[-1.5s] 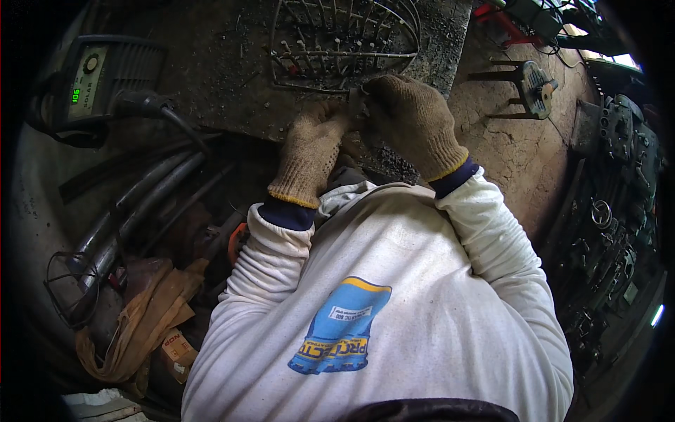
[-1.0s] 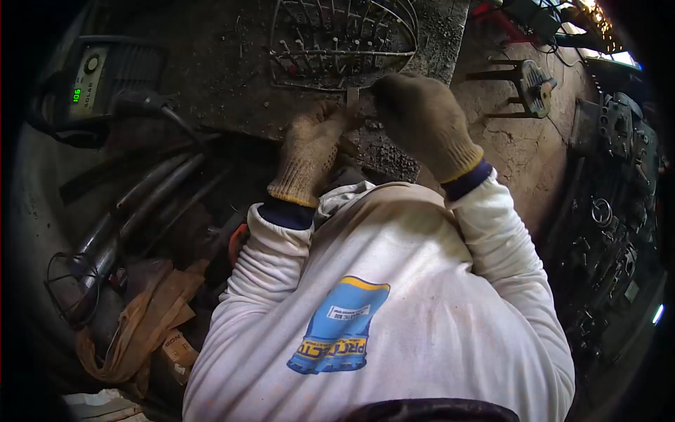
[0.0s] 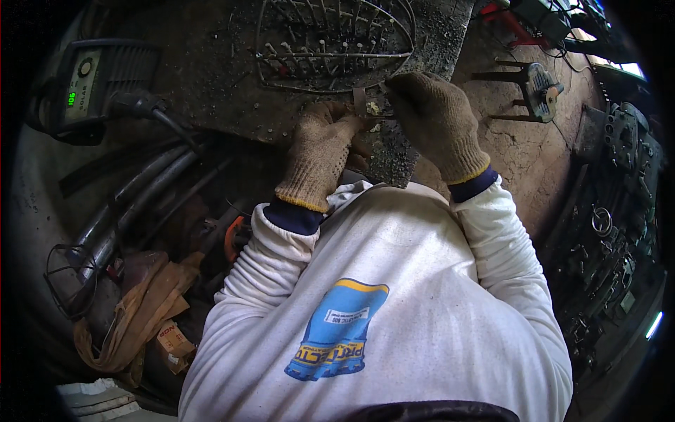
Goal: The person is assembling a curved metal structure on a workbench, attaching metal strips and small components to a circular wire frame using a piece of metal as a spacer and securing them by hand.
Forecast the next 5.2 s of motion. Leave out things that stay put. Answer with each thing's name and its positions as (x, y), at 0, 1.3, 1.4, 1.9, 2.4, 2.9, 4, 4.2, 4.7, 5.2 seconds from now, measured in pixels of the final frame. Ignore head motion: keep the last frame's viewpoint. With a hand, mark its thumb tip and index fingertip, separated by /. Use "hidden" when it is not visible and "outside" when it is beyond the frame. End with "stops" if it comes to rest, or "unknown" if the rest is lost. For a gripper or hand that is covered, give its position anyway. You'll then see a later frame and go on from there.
flat metal spacer with cross rod: (360, 100) (358, 100) (358, 99) (377, 105) (372, 99) (372, 97) (384, 105) (391, 108) (376, 97) (378, 94)
left hand: (362, 115)/(361, 117) (364, 117)/(362, 111) (364, 115)/(362, 110) (378, 123)/(373, 119) (375, 116)/(375, 113) (374, 113)/(374, 113) (392, 121)/(381, 117) (392, 125)/(386, 122) (377, 116)/(374, 113) (382, 112)/(376, 108)
right hand: (396, 91)/(395, 86) (372, 98)/(374, 92) (370, 99)/(376, 95) (410, 87)/(408, 78) (403, 87)/(400, 78) (398, 87)/(391, 77) (417, 82)/(412, 70) (428, 86)/(422, 75) (425, 90)/(418, 78) (422, 90)/(414, 79)

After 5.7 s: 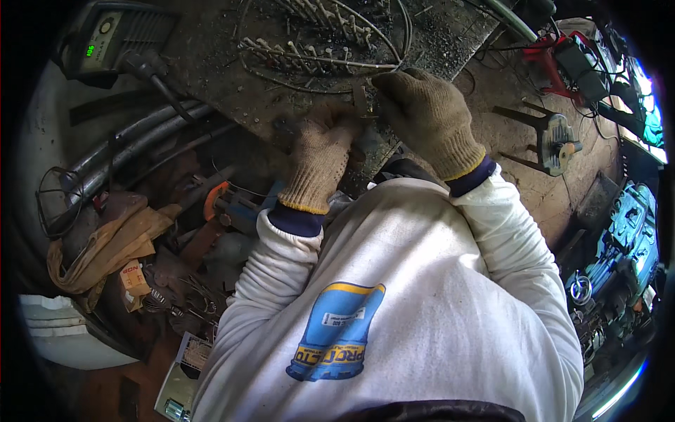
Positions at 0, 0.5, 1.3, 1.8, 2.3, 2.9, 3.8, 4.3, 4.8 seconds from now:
flat metal spacer with cross rod: (360, 99) (361, 101) (356, 105) (307, 132) (284, 126) outside outside outside outside
small white chalk piece: hidden hidden hidden (417, 97) (444, 56) (436, 44) outside outside outside
left hand: (354, 121)/(358, 114) (350, 121)/(357, 115) (352, 126)/(351, 121) (284, 131)/(290, 116) (277, 144)/(275, 110) outside outside outside outside
right hand: (382, 96)/(380, 83) (378, 100)/(377, 85) (408, 100)/(405, 83) (425, 102)/(421, 87) (456, 60)/(443, 48) (450, 44)/(435, 36) outside outside outside

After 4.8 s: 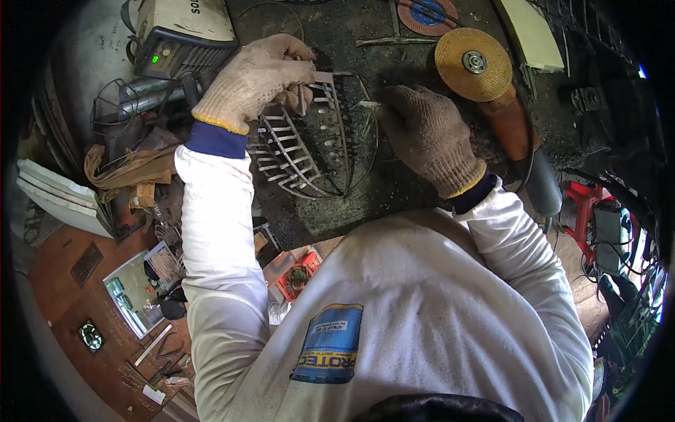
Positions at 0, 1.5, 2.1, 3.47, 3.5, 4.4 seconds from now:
flat metal spacer with cross rod: (322, 78) (293, 69) (327, 88) (327, 84) (327, 84) (330, 106)
small white chalk piece: (369, 104) (357, 86) (357, 96) (339, 100) (337, 100) (364, 108)
left hand: (312, 69)/(311, 63) (280, 61)/(279, 55) (326, 89)/(315, 84) (313, 87)/(304, 76) (311, 86)/(302, 75) (318, 100)/(311, 87)
right hand: (384, 108)/(383, 98) (373, 91)/(369, 77) (371, 102)/(369, 88) (360, 104)/(354, 93) (362, 105)/(355, 94) (381, 114)/(377, 98)

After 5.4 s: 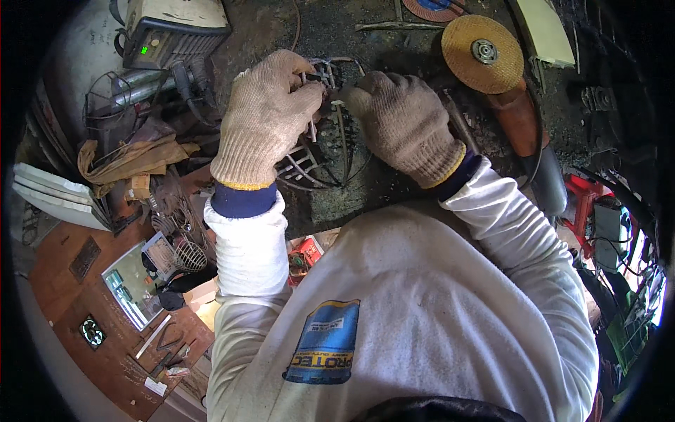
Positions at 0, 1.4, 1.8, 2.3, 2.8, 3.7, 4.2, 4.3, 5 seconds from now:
flat metal spacer with cross rod: (328, 94) (328, 109) (329, 108) (315, 116) (333, 125) (332, 124) (336, 143) stops
small white chalk piece: (337, 102) (341, 116) (340, 115) (367, 111) (361, 124) (366, 134) (368, 139) (363, 142) (345, 144)
left hand: (316, 88)/(303, 73) (314, 103)/(304, 91) (317, 104)/(308, 90) (300, 107)/(295, 97) (318, 121)/(312, 105) (316, 120)/(310, 105) (321, 141)/(313, 122) (323, 137)/(313, 121) (319, 135)/(312, 116)
right hand: (361, 108)/(350, 94) (362, 125)/(351, 105) (364, 125)/(351, 106) (387, 122)/(383, 106) (382, 134)/(380, 119) (374, 139)/(376, 124) (387, 148)/(383, 129) (385, 151)/(379, 130) (367, 156)/(354, 136)

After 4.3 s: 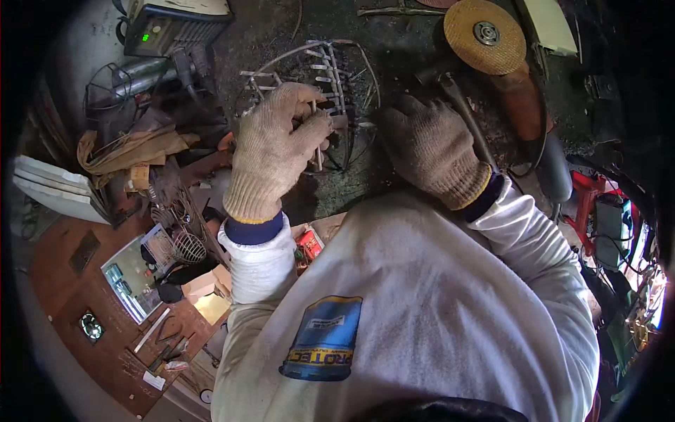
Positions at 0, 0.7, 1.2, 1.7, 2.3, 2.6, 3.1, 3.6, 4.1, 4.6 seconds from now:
flat metal spacer with cross rod: (337, 122) (339, 119) (336, 138) (339, 133) (340, 133) (334, 147) (342, 143) (342, 144) (334, 155) (341, 155)
small white chalk piece: (366, 124) (347, 127) (378, 130) (357, 143) (349, 140) (380, 135) (364, 149) (348, 148) (370, 149) (361, 158)
left hand: (325, 118)/(315, 102) (321, 116)/(314, 97) (317, 132)/(310, 114) (318, 126)/(314, 111) (323, 130)/(319, 110) (321, 145)/(317, 128) (326, 140)/(320, 120) (327, 141)/(324, 121) (318, 150)/(316, 132) (328, 154)/(326, 134)
right hand: (388, 134)/(382, 113) (369, 138)/(357, 118) (398, 137)/(394, 124) (380, 150)/(370, 135) (368, 153)/(360, 135) (400, 147)/(394, 133) (387, 160)/(378, 143) (373, 164)/(359, 141) (390, 163)/(384, 143) (379, 171)/(371, 149)

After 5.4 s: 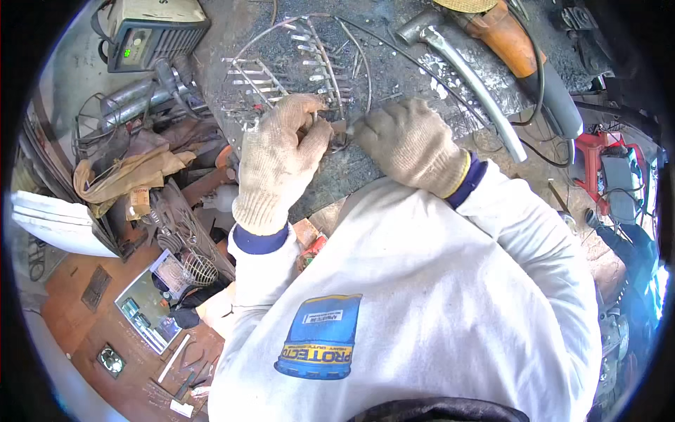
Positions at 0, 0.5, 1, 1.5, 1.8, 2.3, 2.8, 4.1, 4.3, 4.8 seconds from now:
flat metal spacer with cross rod: (337, 127) (304, 162) (305, 182) (287, 173) (293, 168) (272, 163) (252, 158) hidden hidden hidden
small white chalk piece: (347, 133) (396, 113) (403, 119) (408, 128) (399, 141) (306, 138) (239, 142) hidden hidden hidden
left hand: (319, 130)/(319, 110) (283, 164)/(278, 144) (288, 181)/(288, 165) (289, 183)/(286, 167) (296, 177)/(289, 160) (292, 194)/(299, 178) (234, 149)/(244, 139) (212, 87)/(204, 76) (235, 140)/(224, 132) (284, 170)/(272, 165)
right hand: (374, 144)/(363, 129) (412, 118)/(398, 106) (413, 123)/(410, 112) (418, 134)/(411, 122) (409, 147)/(403, 134) (299, 191)/(299, 177) (317, 190)/(306, 161) (416, 163)/(416, 142) (417, 152)/(409, 130) (433, 136)/(413, 114)

